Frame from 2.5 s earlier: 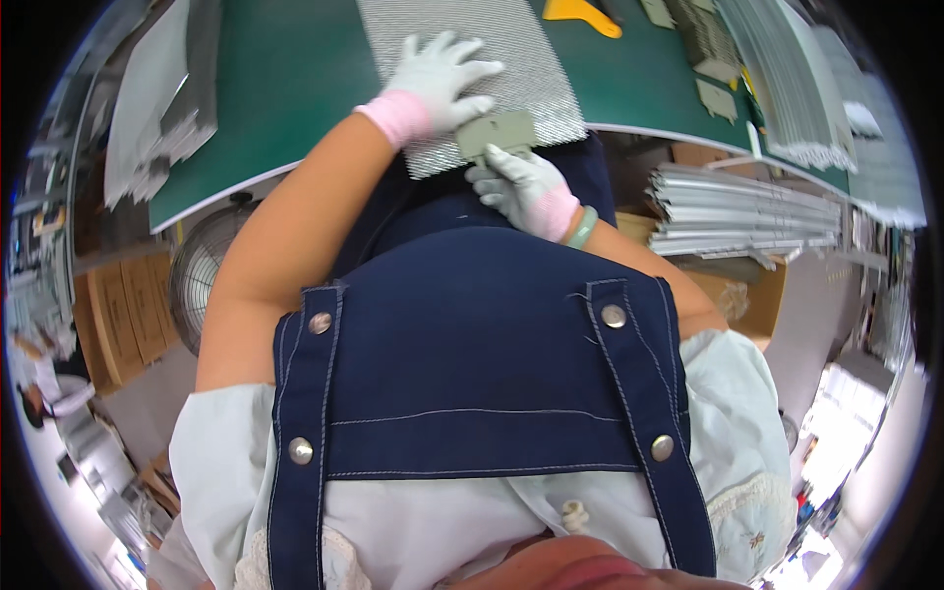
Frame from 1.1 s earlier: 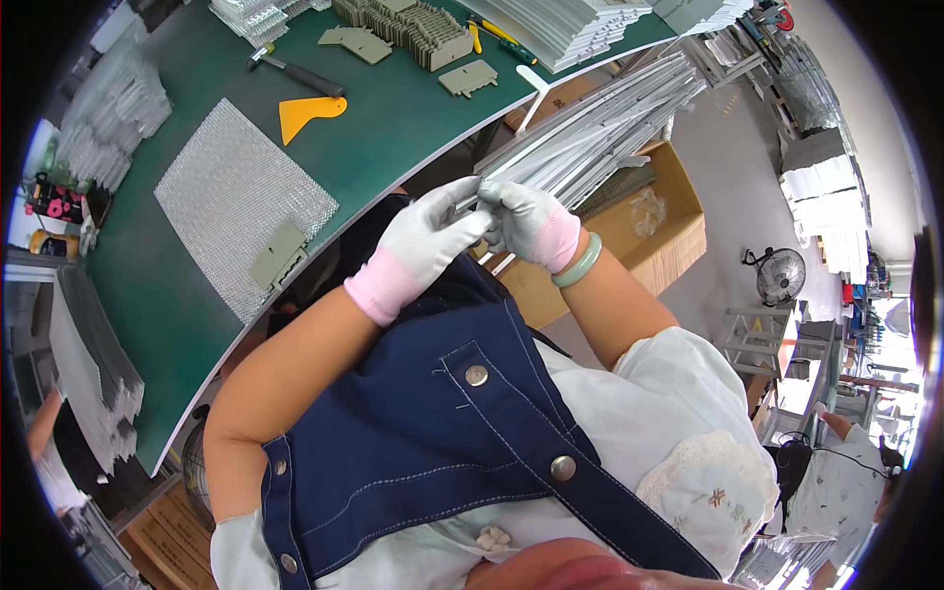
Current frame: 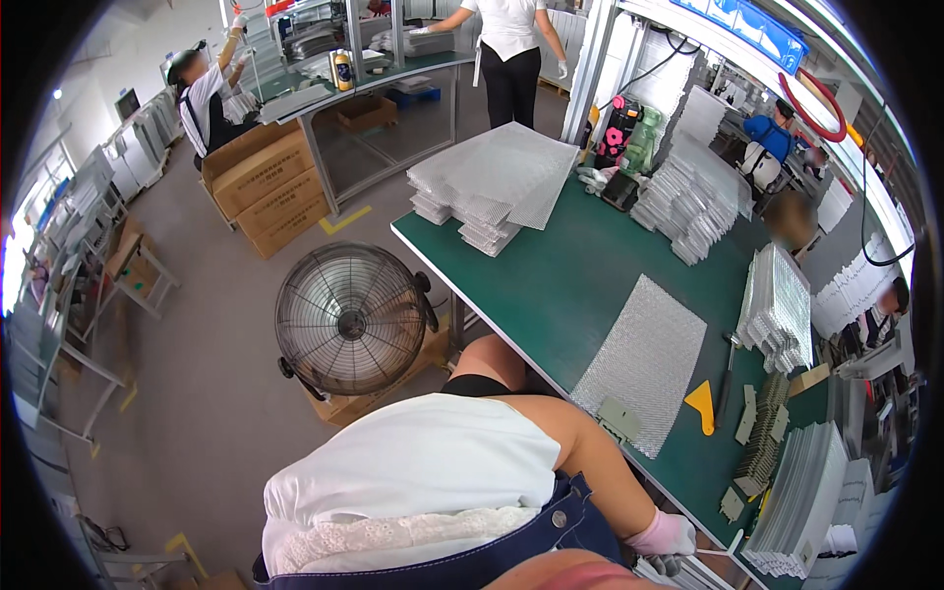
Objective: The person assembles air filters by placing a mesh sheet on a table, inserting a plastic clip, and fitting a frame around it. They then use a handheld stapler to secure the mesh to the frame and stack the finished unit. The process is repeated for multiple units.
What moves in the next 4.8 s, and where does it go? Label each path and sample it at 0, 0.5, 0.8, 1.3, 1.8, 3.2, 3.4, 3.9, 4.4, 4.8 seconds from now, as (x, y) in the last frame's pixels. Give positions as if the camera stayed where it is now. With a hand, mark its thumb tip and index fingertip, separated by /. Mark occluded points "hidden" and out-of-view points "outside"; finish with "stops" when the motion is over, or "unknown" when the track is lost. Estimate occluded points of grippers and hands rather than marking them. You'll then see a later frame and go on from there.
silver mesh sheet: (643, 361) (643, 361) (643, 361) (643, 361) (643, 361) (620, 387) (617, 390) stops
gray-green plastic clip: (619, 420) (619, 420) (619, 420) (619, 420) (619, 420) (588, 440) stops
bendable aluminum filter frame: (708, 552) (703, 473) (614, 485) (557, 472) (547, 487) (557, 468) stops
left hand: (685, 551)/(688, 554) (684, 423)/(703, 392) (643, 396)/(663, 384) (587, 369)/(578, 352) (555, 404)/(534, 395) (545, 401)/(552, 402) (544, 404)/(545, 401) (546, 407)/(542, 412) (544, 401)/(536, 411) (540, 409)/(538, 418)
right hand: outside outside/(729, 586) (708, 560)/(715, 540) (635, 478)/(663, 451) (626, 481)/(646, 479) (629, 470)/(626, 465) stops

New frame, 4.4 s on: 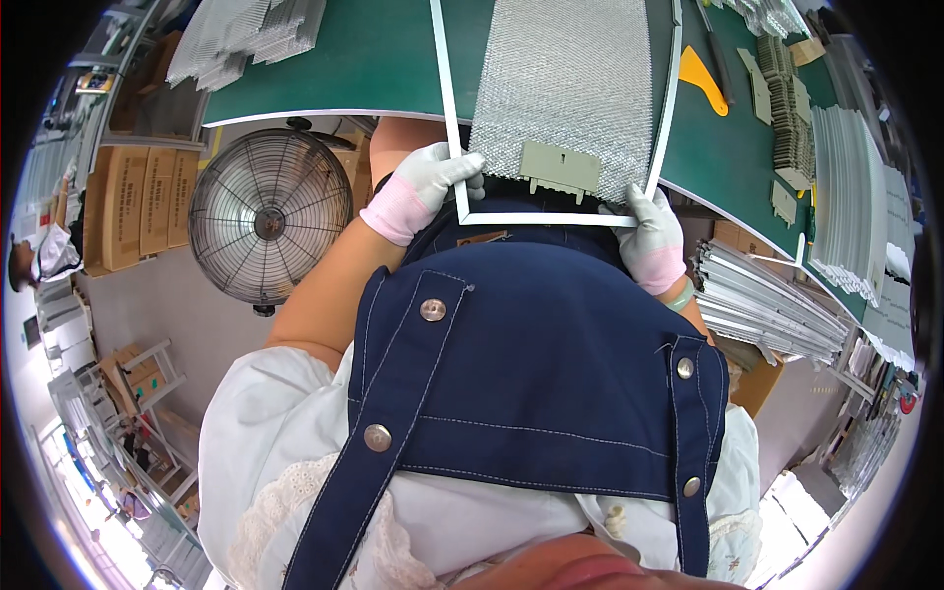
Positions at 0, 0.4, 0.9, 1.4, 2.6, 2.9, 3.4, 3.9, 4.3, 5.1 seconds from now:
silver mesh sheet: (566, 88) (563, 92) (561, 93) (558, 97) (560, 87) (557, 90) (548, 96) (552, 96) (549, 98) (556, 107)
bendable aluminum filter frame: (546, 218) (551, 227) (553, 227) (557, 229) (543, 212) (545, 216) (550, 214) (546, 205) (547, 206) (555, 199)
left hand: (478, 153)/(480, 170) (480, 167)/(487, 177) (482, 177)/(499, 180) (485, 188)/(488, 185) (468, 134)/(483, 138) (472, 151)/(479, 151) (482, 147)/(486, 142) (484, 143)/(487, 136) (482, 144)/(487, 137) (496, 144)/(501, 130)

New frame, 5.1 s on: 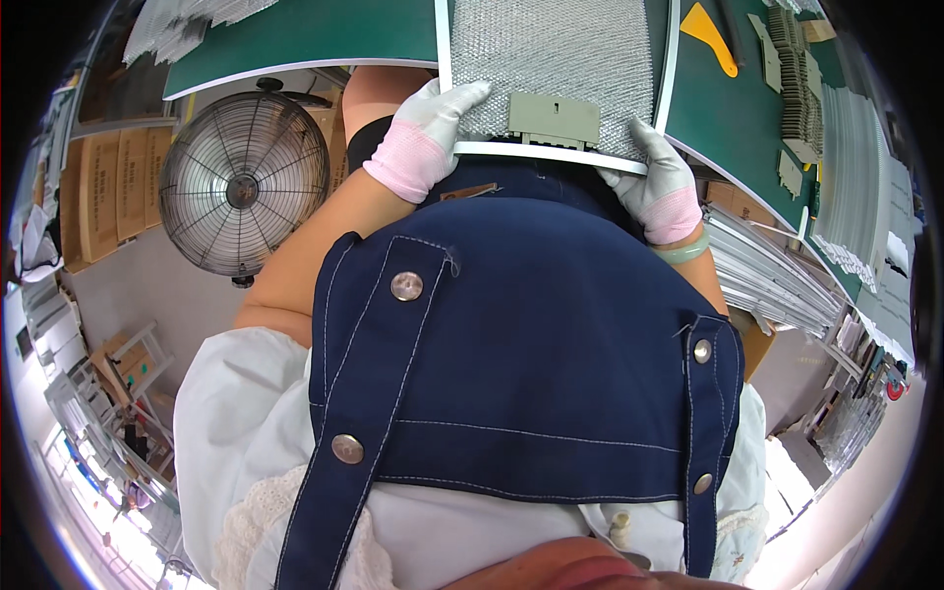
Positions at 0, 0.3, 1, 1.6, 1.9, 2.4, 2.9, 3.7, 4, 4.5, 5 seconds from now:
silver mesh sheet: (553, 52) (556, 59) (541, 50) (543, 52) (547, 52) (555, 55) (557, 63) (551, 63) (547, 48) (544, 49) (618, 91)
gray-green plastic clip: (555, 118) (561, 135) (541, 121) (544, 121) (548, 124) (556, 127) (559, 133) (554, 137) (547, 147) (536, 167) (723, 236)
bendable aluminum filter frame: (549, 152) (552, 167) (539, 159) (542, 157) (545, 160) (547, 162) (549, 165) (548, 166) (541, 174) (529, 196) (747, 255)
left hand: (483, 91)/(489, 77) (495, 125)/(503, 104) (468, 85)/(465, 91) (467, 93)/(475, 88) (475, 96)/(483, 87) (486, 95)/(502, 80) (500, 106)/(519, 105) (490, 98)/(499, 93) (471, 94)/(480, 87) (469, 76)/(481, 76) (544, 219)/(530, 218)
right hand: (635, 123)/(624, 117) (632, 126)/(623, 117) (638, 141)/(624, 140) (642, 134)/(620, 125) (634, 130)/(618, 120) (627, 133)/(606, 118) (630, 123)/(612, 118) (625, 130)/(609, 122) (645, 133)/(625, 144) (624, 146)/(606, 126) (777, 159)/(747, 115)

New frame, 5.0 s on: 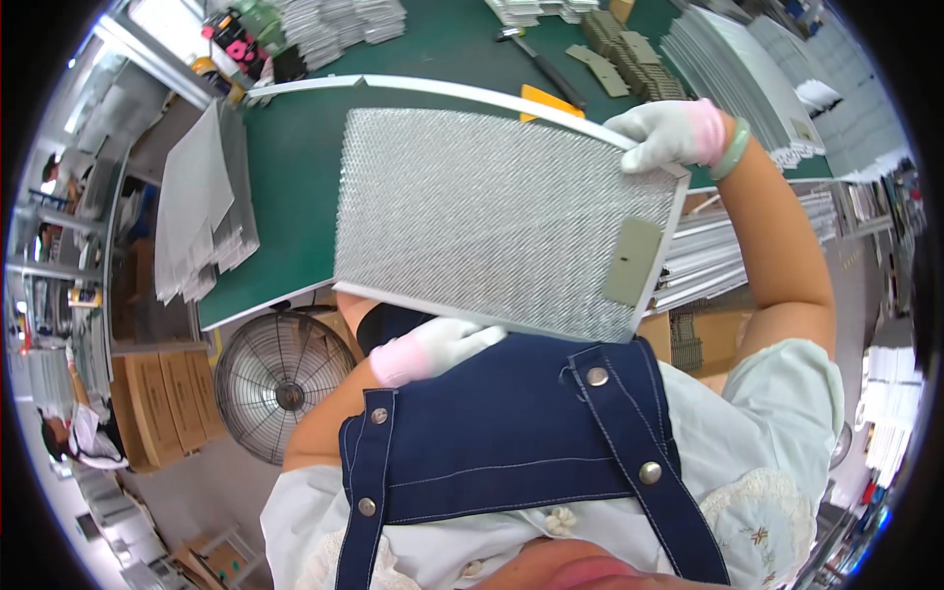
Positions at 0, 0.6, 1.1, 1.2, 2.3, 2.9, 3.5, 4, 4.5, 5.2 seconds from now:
silver mesh sheet: (494, 218) (476, 274) (481, 261) (490, 272) (486, 273) (486, 271) (477, 271) (469, 275) (467, 279) (461, 273)
gray-green plastic clip: (631, 261) (623, 264) (646, 231) (646, 248) (644, 267) (634, 267) (631, 273) hidden hidden hidden
bendable aluminum filter frame: (659, 258) (651, 262) (666, 238) (669, 248) (660, 268) (654, 270) (649, 281) (647, 290) (415, 204) (410, 183)
left hand: (498, 334)/(498, 338) (527, 188)/(508, 162) (533, 164)/(500, 148) (540, 178)/(510, 160) (479, 197)/(458, 186) (435, 194)/(420, 192) (414, 197)/(392, 196) (430, 199)/(422, 195) (386, 227)/(389, 218) (391, 209)/(370, 170)
right hand: (622, 172)/(593, 156) (580, 169)/(567, 149) (565, 146)/(592, 129) (570, 160)/(586, 148) (495, 180)/(511, 174) (477, 183)/(507, 176) (472, 182)/(508, 170) (442, 195)/(472, 185) (437, 197)/(468, 192) (451, 178)/(468, 173)

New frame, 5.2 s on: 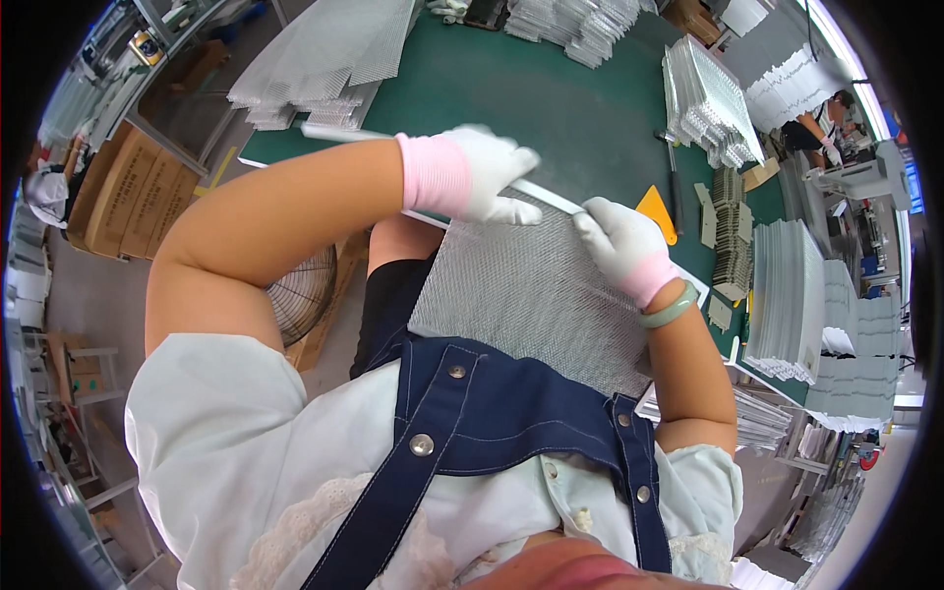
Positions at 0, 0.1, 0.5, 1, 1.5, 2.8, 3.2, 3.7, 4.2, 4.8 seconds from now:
silver mesh sheet: (534, 292) (550, 259) (604, 186) (637, 106) (638, 184) (657, 153) (636, 132) (645, 111) (645, 105) (639, 103)
gray-green plastic clip: hidden hidden (654, 309) (552, 185) hidden (555, 217) (566, 201) (606, 182) (605, 179) (579, 179)
bendable aluminum filter frame: (549, 196) (576, 173) (679, 117) (541, 192) (563, 214) (551, 224) (559, 206) (601, 188) (603, 186) (573, 186)
left hand: (528, 205)/(528, 161) (536, 174)/(539, 118) (518, 172)/(524, 177) (612, 20)/(599, 24) (541, 201)/(543, 186) (503, 199)/(506, 182) (636, 33)/(631, 31) (607, 27)/(605, 21) (606, 28)/(608, 15) (619, 19)/(619, 10)
right hand: (580, 218)/(586, 221) (617, 211)/(618, 219) (696, 172)/(687, 179) (715, 164)/(704, 142) (615, 247)/(622, 213) (594, 248)/(598, 232) (598, 245)/(597, 218) (737, 123)/(746, 117) (733, 110)/(745, 71) (723, 94)/(720, 65)

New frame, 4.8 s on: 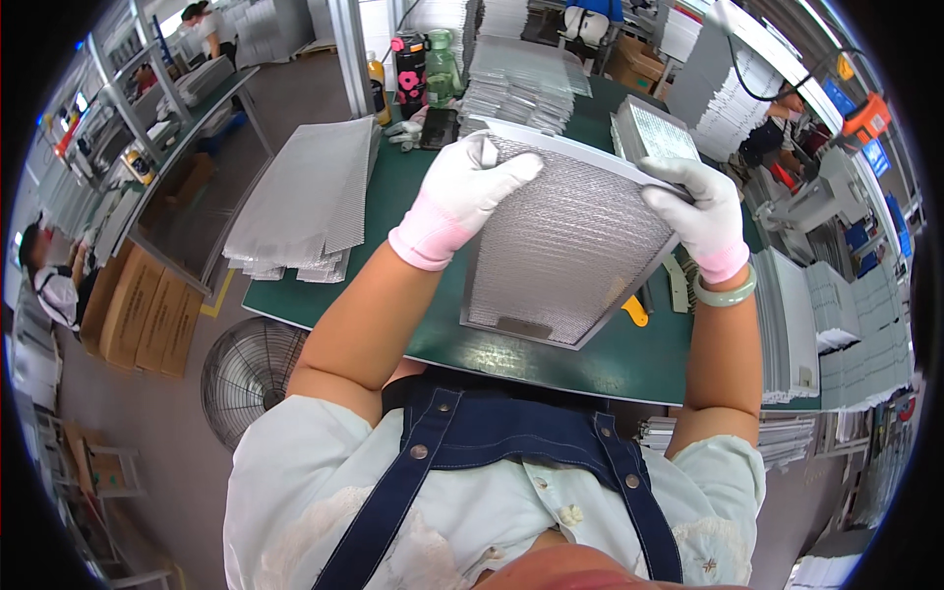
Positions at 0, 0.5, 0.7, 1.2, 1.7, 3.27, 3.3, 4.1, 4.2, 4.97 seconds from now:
silver mesh sheet: (568, 240) (567, 237) (566, 239) (562, 242) (547, 248) (523, 311) (527, 313) (523, 325) (520, 324) (527, 310)
gray-green plastic clip: (524, 327) (518, 327) (516, 328) (513, 331) (517, 329) (525, 399) stops
bendable aluminum filter frame: (519, 335) (514, 336) (512, 338) (508, 339) (512, 337) (521, 412) stops
yellow plastic scraper: (636, 310) (636, 310) (636, 310) (636, 310) (636, 310) (634, 278) (642, 271) (503, 232) (502, 235) (614, 289)
left hand: (534, 165)/(536, 146) (530, 148)/(487, 107) (528, 153)/(488, 106) (523, 173)/(503, 122) (519, 161)/(493, 118) (488, 235)/(475, 210) (490, 236)/(477, 209) (493, 246)/(486, 214) (489, 246)/(480, 216) (492, 231)/(484, 207)
right hand: (648, 197)/(641, 167) (651, 195)/(645, 167) (651, 199)/(646, 169) (657, 202)/(652, 174) (564, 166)/(582, 142) (626, 302)/(637, 292) (626, 291)/(636, 284) (513, 251)/(514, 239) (509, 252)/(511, 240) (618, 315)/(627, 300)

